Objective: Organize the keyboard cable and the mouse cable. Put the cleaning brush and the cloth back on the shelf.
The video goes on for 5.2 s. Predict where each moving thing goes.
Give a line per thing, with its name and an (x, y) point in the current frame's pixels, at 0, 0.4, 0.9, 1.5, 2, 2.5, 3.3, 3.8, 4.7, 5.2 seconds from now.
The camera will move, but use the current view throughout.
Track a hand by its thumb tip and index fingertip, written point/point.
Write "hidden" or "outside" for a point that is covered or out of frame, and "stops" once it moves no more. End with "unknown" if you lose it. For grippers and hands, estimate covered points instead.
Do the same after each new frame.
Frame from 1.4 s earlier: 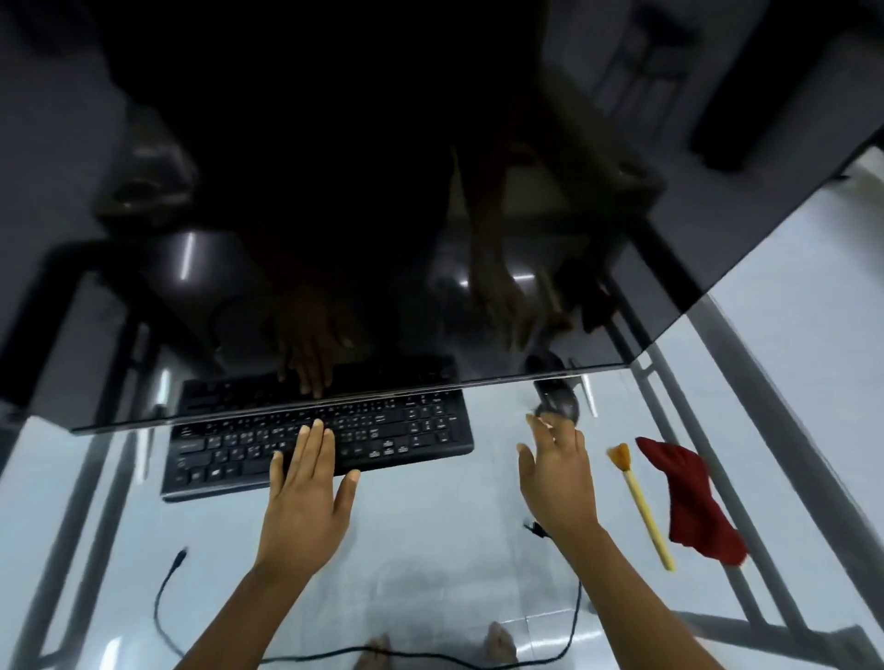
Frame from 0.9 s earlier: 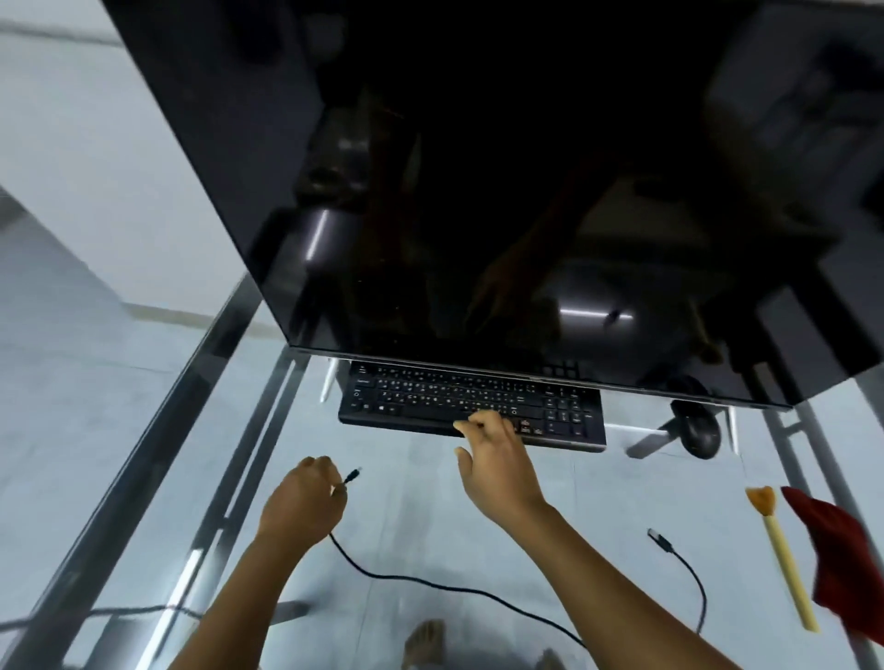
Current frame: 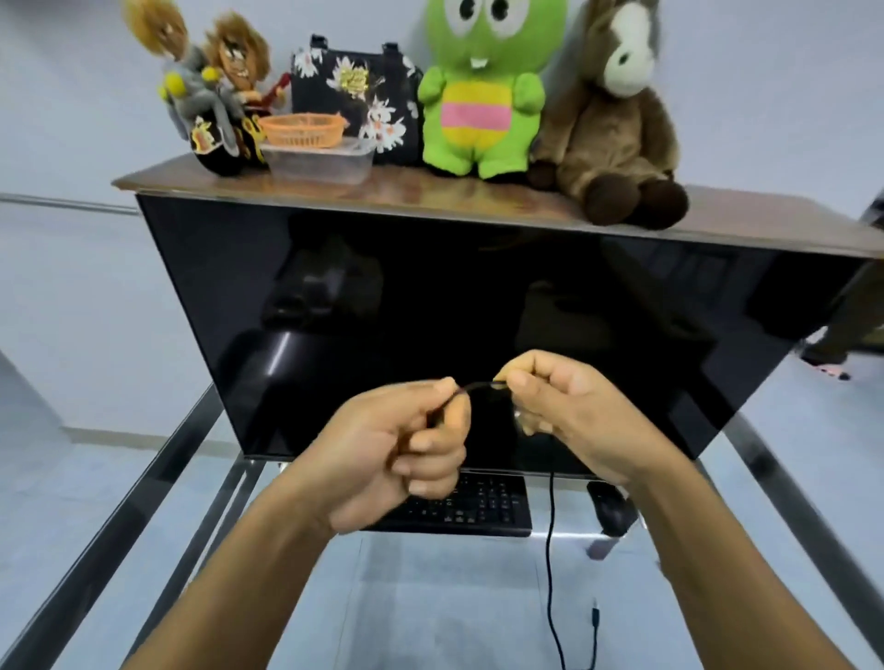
black USB cable: (551, 511) (521, 437) (490, 380) (494, 324) (561, 390) (566, 369) (550, 434) (570, 513) (556, 511) (553, 513)
left hand: (460, 380)/(449, 432) (496, 293)/(509, 304) (417, 247)/(451, 286) (453, 256)/(487, 293) (533, 323)/(542, 386) (520, 317)/(536, 371) (522, 398)/(538, 424) (548, 487)/(560, 507) (546, 512)/(534, 510) (642, 552)/(623, 560)
right hand: (506, 372)/(491, 388) (526, 443)/(504, 469) (482, 431)/(468, 473) (502, 380)/(491, 407) (531, 340)/(531, 345) (552, 331)/(508, 362) (559, 407)/(534, 408) (581, 510)/(572, 519) (575, 509)/(575, 511) (794, 598)/(786, 605)

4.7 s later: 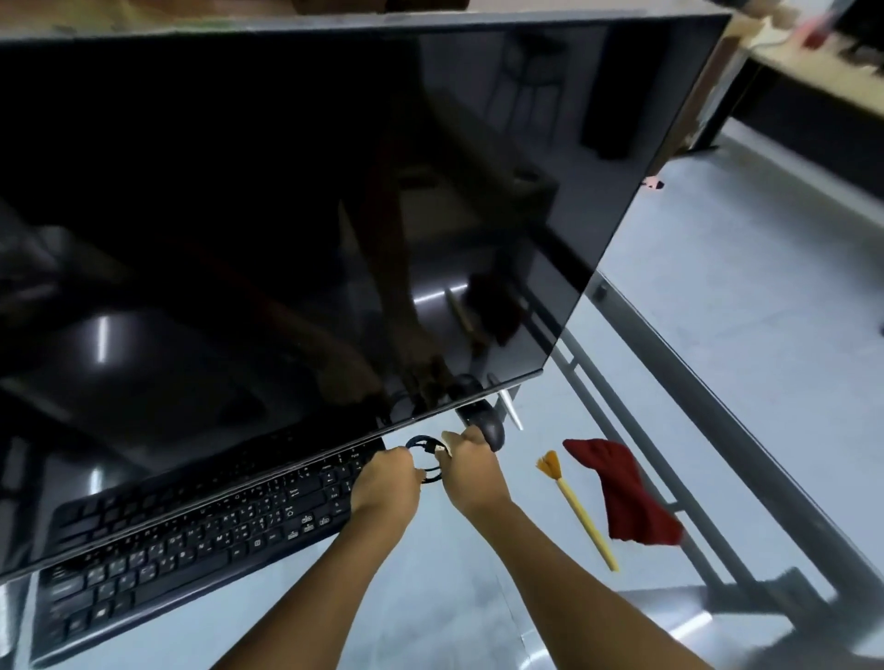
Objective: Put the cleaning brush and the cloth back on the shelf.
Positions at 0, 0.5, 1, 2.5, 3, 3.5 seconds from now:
yellow cleaning brush: (579, 510) (579, 510) (616, 511) outside outside outside
dark red cloth: (626, 492) (626, 492) (653, 483) outside outside outside
left hand: (413, 466)/(401, 467) (518, 476)/(502, 491) (578, 472)/(567, 481) outside unknown
right hand: (445, 448)/(447, 447) (658, 454)/(652, 462) (614, 443)/(621, 443) outside outside outside

